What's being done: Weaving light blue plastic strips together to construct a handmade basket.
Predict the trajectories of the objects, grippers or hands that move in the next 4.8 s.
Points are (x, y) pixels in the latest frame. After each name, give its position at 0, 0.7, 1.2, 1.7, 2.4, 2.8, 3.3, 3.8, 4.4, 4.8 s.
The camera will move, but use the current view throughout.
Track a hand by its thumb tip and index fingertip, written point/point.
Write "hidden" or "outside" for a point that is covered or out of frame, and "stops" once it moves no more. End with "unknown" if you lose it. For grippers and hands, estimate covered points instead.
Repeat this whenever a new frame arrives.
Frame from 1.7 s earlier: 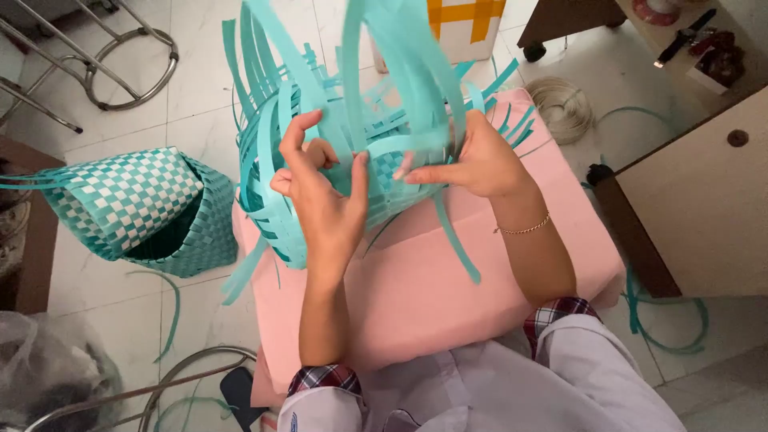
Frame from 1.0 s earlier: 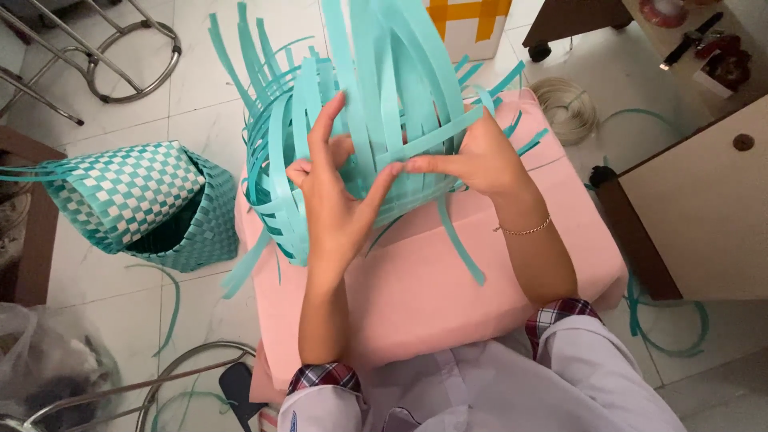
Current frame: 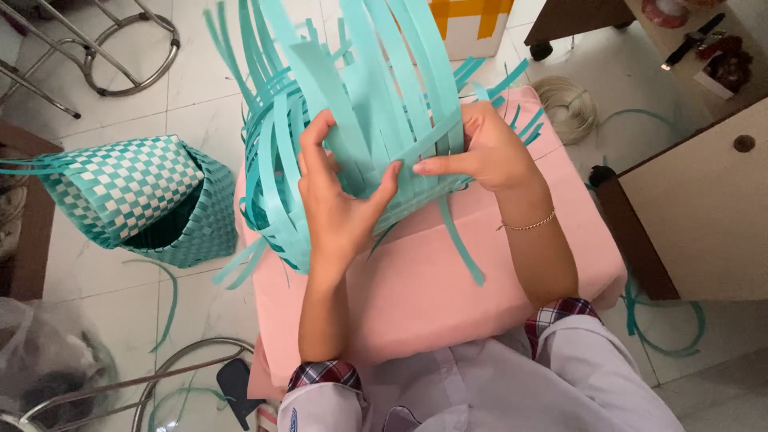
left hand: (396, 165)/(335, 118) (377, 151)/(331, 106) (371, 156)/(344, 117) (393, 160)/(350, 111) (399, 178)/(363, 129) (408, 159)/(346, 95) (383, 156)/(328, 99) (398, 164)/(347, 106) (393, 159)/(340, 108) (396, 160)/(346, 109)
right hand: (415, 169)/(424, 153) (420, 182)/(417, 152) (417, 190)/(417, 164) (408, 173)/(410, 152) (412, 139)/(412, 125) (412, 176)/(416, 149) (434, 165)/(432, 147) (432, 129)/(442, 130) (439, 136)/(438, 127) (442, 133)/(428, 123)

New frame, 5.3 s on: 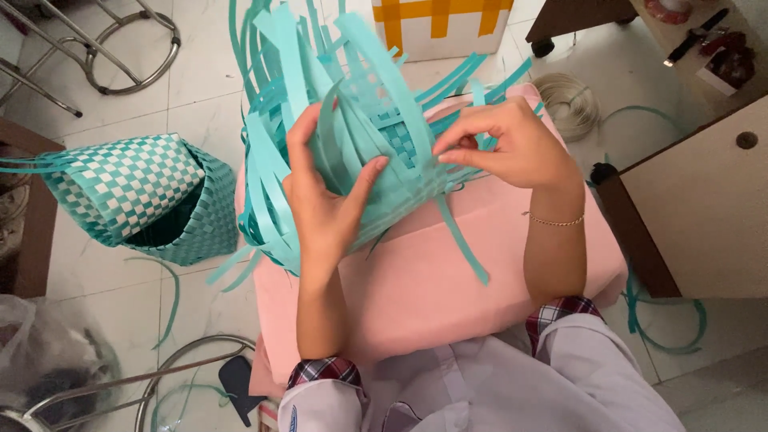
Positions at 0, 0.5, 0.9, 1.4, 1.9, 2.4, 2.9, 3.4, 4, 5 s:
partly woven light blue plastic basket: (358, 163) (359, 164) (360, 164) (364, 162) (362, 161) (361, 162) (363, 164) (371, 165) (363, 172) (383, 147)
left hand: (382, 156)/(319, 108) (388, 153)/(335, 104) (406, 171)/(385, 126) (386, 158)/(389, 142) (383, 152)/(389, 140) (385, 152)/(392, 144) (384, 148)/(399, 146) (398, 149)/(404, 132) (393, 163)/(401, 125) (354, 200)/(328, 132)
right hand: (439, 156)/(439, 159) (436, 159)/(441, 165) (445, 172)/(452, 168) (459, 190)/(469, 187) (451, 221)/(436, 190) (425, 243)/(410, 198) (423, 219)/(406, 196) (427, 212)/(421, 209) (385, 217)/(380, 134) (470, 64)/(478, 55)

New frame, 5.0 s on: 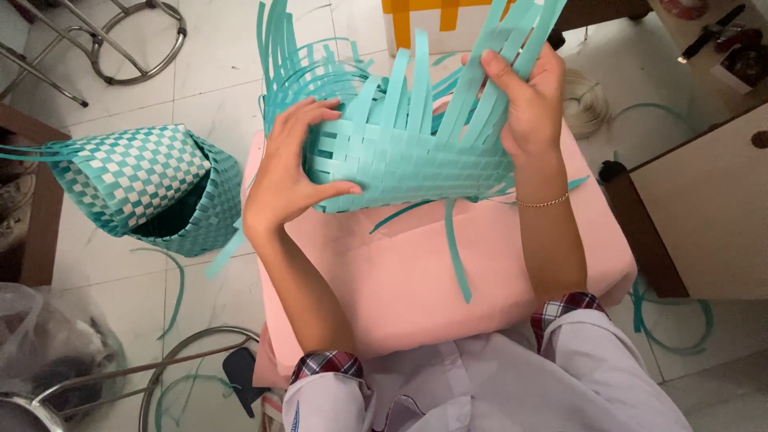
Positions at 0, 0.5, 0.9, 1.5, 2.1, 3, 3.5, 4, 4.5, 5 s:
partly woven light blue plastic basket: (394, 138) (394, 141) (390, 158) (388, 151) (370, 164) (359, 165) (362, 168) (364, 166) (356, 168) (368, 168)
left hand: (364, 190)/(339, 121) (359, 188)/(329, 143) (365, 208)/(344, 143) (352, 199)/(329, 144) (478, 171)/(482, 166) (462, 162)/(441, 178) (475, 174)/(473, 189) (236, 226)/(253, 221) (305, 256)/(307, 236) (324, 266)/(293, 238)
right hand: (485, 53)/(492, 45) (470, 60)/(478, 45) (534, 80)/(522, 45) (506, 159)/(510, 152) (483, 182)/(489, 174) (477, 180)/(479, 175) (468, 202)/(473, 200) (470, 206)/(470, 204) (462, 196)/(460, 194) (475, 205)/(477, 203)

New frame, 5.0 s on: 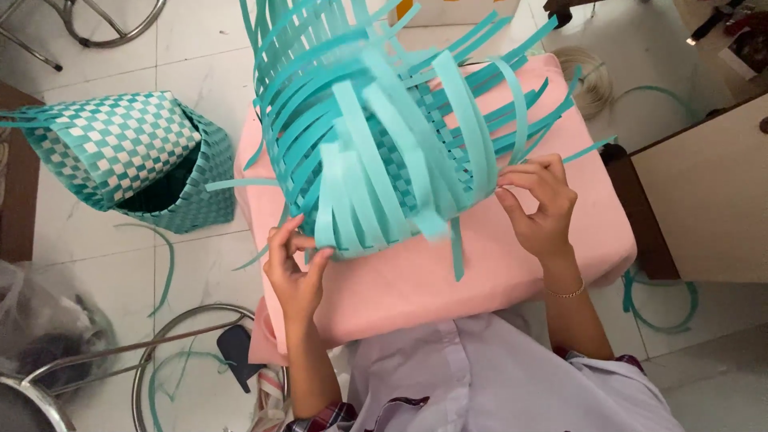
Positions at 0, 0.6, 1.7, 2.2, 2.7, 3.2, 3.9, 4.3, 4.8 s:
partly woven light blue plastic basket: (382, 144) (374, 147) (385, 147) (385, 152) (386, 154) (387, 154) (388, 139) (389, 133) (364, 157)
left hand: (333, 247)/(299, 218) (347, 254)/(320, 246) (369, 246)/(322, 242) (368, 248)/(325, 243) (366, 249)/(326, 251) (365, 257)/(338, 260) (360, 246)/(332, 234) (355, 243)/(320, 228) (330, 282)/(252, 254)
right hand: (495, 186)/(496, 184) (486, 191)/(488, 188) (507, 204)/(512, 188) (506, 199)/(509, 176) (500, 214)/(504, 177) (495, 204)/(475, 190) (504, 184)/(483, 178) (498, 185)/(488, 157) (516, 215)/(531, 167)

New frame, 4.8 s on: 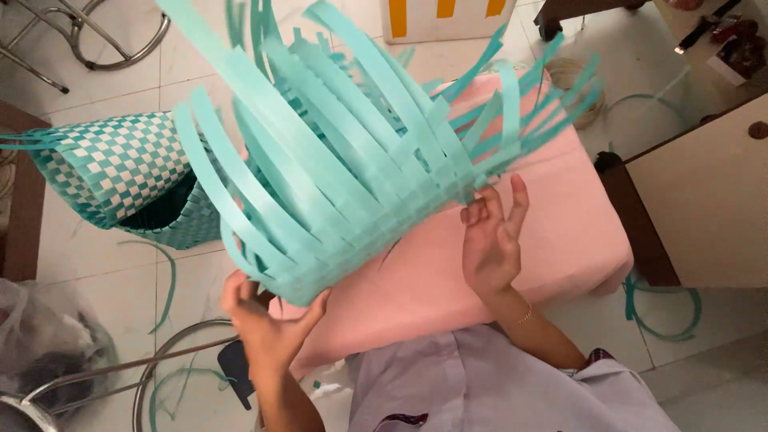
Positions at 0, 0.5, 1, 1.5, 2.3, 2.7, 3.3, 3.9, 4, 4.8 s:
partly woven light blue plastic basket: (354, 174) (368, 174) (388, 152) (391, 143) (390, 141) (389, 142) (393, 142) (392, 146) stops
left hand: (323, 297)/(246, 271) (329, 265)/(250, 219) (407, 230)/(370, 168) (405, 211)/(362, 148) (409, 206)/(371, 145) (408, 207)/(369, 145) (411, 206)/(373, 146) (407, 214)/(351, 151) (407, 216)/(351, 154) (405, 220)/(369, 163)
right hand: (503, 227)/(517, 180) (497, 214)/(499, 225) (505, 214)/(502, 228) (478, 207)/(498, 174) (450, 216)/(488, 177) (460, 214)/(512, 148) (460, 211)/(516, 171) (515, 149)/(510, 125) (509, 150)/(503, 125) (500, 173)/(517, 162)

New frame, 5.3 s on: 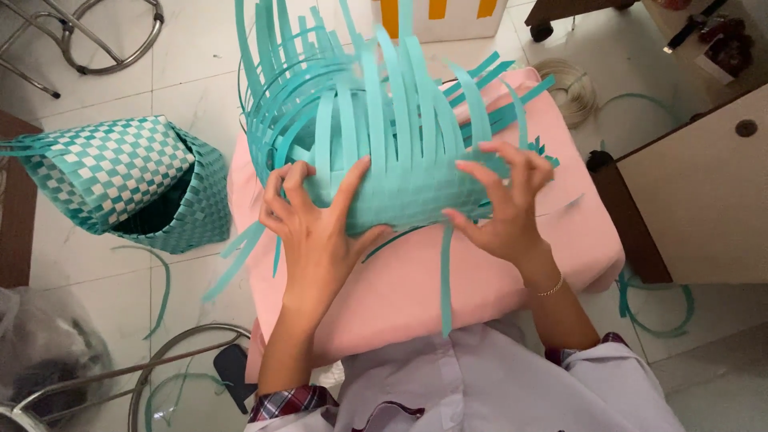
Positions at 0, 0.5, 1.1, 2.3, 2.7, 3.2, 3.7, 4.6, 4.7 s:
left hand: (388, 230)/(367, 166) (389, 225)/(368, 172) (388, 226)/(375, 174) (386, 199)/(371, 142) (384, 198)/(365, 142) (385, 200)/(370, 144) (381, 199)/(372, 147) stops
right hand: (443, 208)/(460, 165) (418, 203)/(441, 158) (426, 193)/(447, 175) (497, 200)/(492, 177) (494, 190)/(490, 173) (484, 190)/(481, 189) (492, 200)/(487, 195) (474, 194)/(476, 194) (476, 194)/(479, 196)

